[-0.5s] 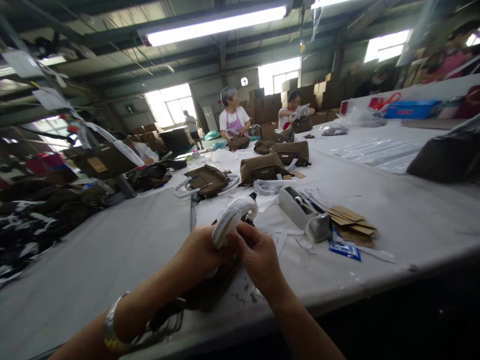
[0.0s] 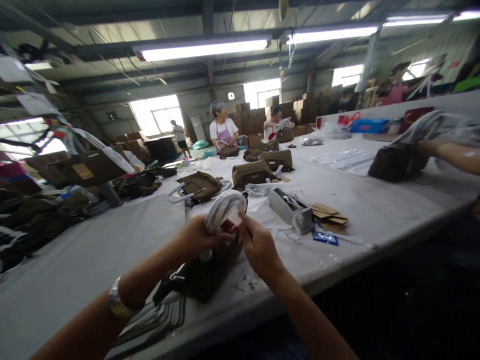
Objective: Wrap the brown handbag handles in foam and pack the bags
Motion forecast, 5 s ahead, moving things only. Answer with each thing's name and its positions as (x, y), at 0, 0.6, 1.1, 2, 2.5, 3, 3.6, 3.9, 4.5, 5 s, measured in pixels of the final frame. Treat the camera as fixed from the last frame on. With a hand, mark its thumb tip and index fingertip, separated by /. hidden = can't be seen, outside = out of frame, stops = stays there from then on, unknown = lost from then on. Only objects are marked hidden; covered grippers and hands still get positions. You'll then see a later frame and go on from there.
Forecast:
brown handbag: (210, 268) (191, 270) (186, 271) (181, 274) (172, 281) (173, 280) (175, 277) (180, 273) (188, 270) (208, 261)
white serrated tie strip: (234, 216) (224, 229) (234, 252) (200, 218) (192, 203) (190, 206) (187, 210) (192, 202) (187, 200) (198, 210)
left hand: (234, 237)/(229, 233) (229, 219)/(222, 214) (215, 228)/(216, 229) (194, 199)/(196, 198) (186, 199)/(187, 190) (186, 218)/(195, 206) (182, 204)/(192, 199) (190, 201)/(190, 183) (169, 179)/(168, 166) (196, 207)/(200, 193)
right hand: (239, 225)/(233, 214) (233, 227)/(216, 237) (215, 222)/(215, 237) (211, 225)/(213, 217) (192, 212)/(198, 231) (186, 216)/(188, 231) (189, 208)/(188, 220) (191, 211)/(193, 214) (215, 224)/(201, 221) (257, 253)/(247, 244)

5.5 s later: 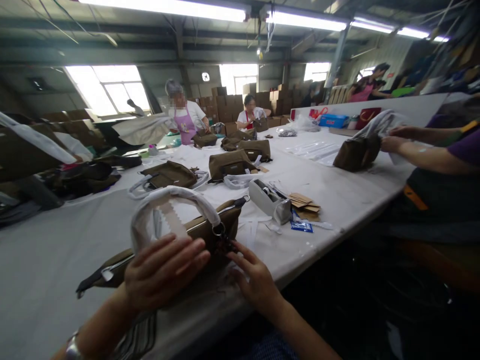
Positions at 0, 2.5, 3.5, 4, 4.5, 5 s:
brown handbag: (180, 260) (175, 256) (176, 258) (180, 252) (177, 243) (179, 250)
white serrated tie strip: (173, 220) (175, 231) (171, 243) (133, 246) (157, 251) (163, 262)
leopard-print charm with cords: (227, 248) hidden (218, 258) (223, 218) (223, 240) (221, 246)
left hand: (189, 259)/(209, 262) (196, 217)/(205, 217) unknown
right hand: (233, 270)/(224, 255) (202, 217)/(209, 231) (209, 224)/(206, 227) (222, 227)/(222, 232) (226, 243)/(231, 260) (241, 226)/(239, 237)

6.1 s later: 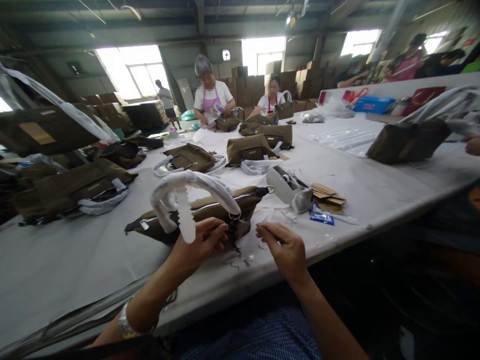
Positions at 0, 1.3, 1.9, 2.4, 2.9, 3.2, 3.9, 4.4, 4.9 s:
white serrated tie strip: (186, 215) (185, 214) (186, 213) (186, 213) (185, 216) (183, 217) (176, 238) (179, 225) (176, 223)
leopard-print charm with cords: (237, 232) (235, 231) (236, 228) (234, 230) (234, 229) (235, 230) (232, 244) (233, 238) (235, 237)
left hand: (229, 227)/(228, 234) (224, 221)/(225, 214) (224, 220)/(226, 214) (224, 221)/(226, 215) (218, 217)/(220, 218) (216, 212)/(219, 213) (224, 216)/(217, 231) (214, 220)/(215, 220) (233, 232)/(235, 226)
right hand: (259, 231)/(255, 227) (250, 223)/(244, 219) (254, 227)/(250, 225) (245, 224)/(240, 221) (267, 221)/(266, 217) (275, 222)/(273, 222) (257, 229)/(252, 230) (261, 222)/(258, 210) (246, 230)/(242, 224)

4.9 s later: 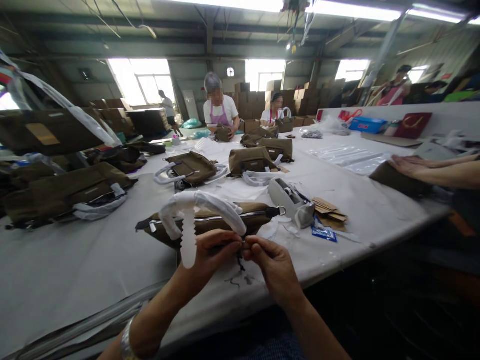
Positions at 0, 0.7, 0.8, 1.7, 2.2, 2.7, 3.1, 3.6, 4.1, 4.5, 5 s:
leopard-print charm with cords: (240, 252) (238, 253) (238, 252) (243, 255) (246, 255) (243, 255) (244, 253) (243, 253) (244, 241) (241, 243) (237, 244)
left hand: (239, 246)/(240, 240) (242, 247)/(243, 241) (239, 245)/(241, 239) (247, 245)/(249, 241) (247, 247)/(248, 242) (242, 245)/(242, 236) (243, 242)/(242, 235) (243, 243)/(242, 238) (228, 237)/(227, 231) (243, 247)/(236, 238) (241, 245)/(244, 235)

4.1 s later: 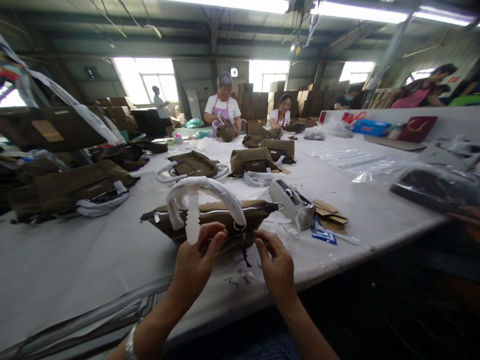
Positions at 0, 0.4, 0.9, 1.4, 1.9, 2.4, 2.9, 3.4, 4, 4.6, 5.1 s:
leopard-print charm with cords: (243, 241) (239, 242) (236, 244) (232, 246) (231, 240) (234, 237) (236, 246) (237, 258) (245, 260) (239, 255) (243, 251)
white foam sheet: hidden hidden hidden hidden (312, 229) (264, 293) (258, 301) (253, 300) (250, 291) (237, 268) (236, 266)
left hand: (226, 236)/(226, 230) (241, 247)/(235, 237) (239, 245)/(243, 235) (231, 243)/(236, 233) (230, 230)/(238, 229) (236, 238)/(240, 233) (238, 238)/(238, 230) (242, 244)/(243, 257) (247, 253)/(252, 266) (246, 251)/(248, 263) (208, 249)/(214, 252)
right hand: (255, 240)/(252, 232) (249, 243)/(245, 238) (248, 245)/(244, 242) (262, 187)/(256, 186) (323, 198)/(313, 200) (254, 241)/(252, 246) (295, 267)/(274, 254) (257, 258)/(247, 254) (246, 255)/(247, 262) (244, 243)/(235, 242) (242, 237)/(235, 227)

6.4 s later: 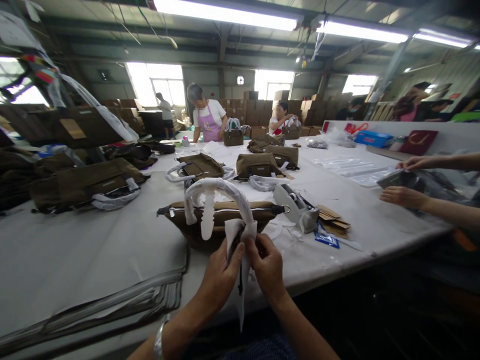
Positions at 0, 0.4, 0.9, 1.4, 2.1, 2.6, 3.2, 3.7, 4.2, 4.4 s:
brown handbag: (221, 222) (221, 222) (223, 216) (221, 216) stops
white foam sheet: (241, 260) (240, 258) (239, 234) (228, 272) (233, 255) (233, 252) (232, 254) (232, 256) (229, 265) (230, 263)
left hand: (244, 245)/(244, 230) (238, 245)/(237, 223) (234, 246)/(226, 218) (233, 241)/(238, 238) (240, 239)/(240, 237) (242, 236)/(240, 237) (241, 238)/(241, 236) (242, 238)/(240, 236) (240, 241)/(238, 239) (239, 241)/(239, 238)
right hand: (248, 240)/(246, 239) (247, 232)/(252, 247) (235, 237)/(242, 251) (238, 234)/(237, 243) (305, 198)/(304, 203) (307, 201)/(305, 205) (315, 215)/(317, 220) (298, 235)/(293, 235) (238, 229)/(243, 238) (238, 230)/(251, 240)

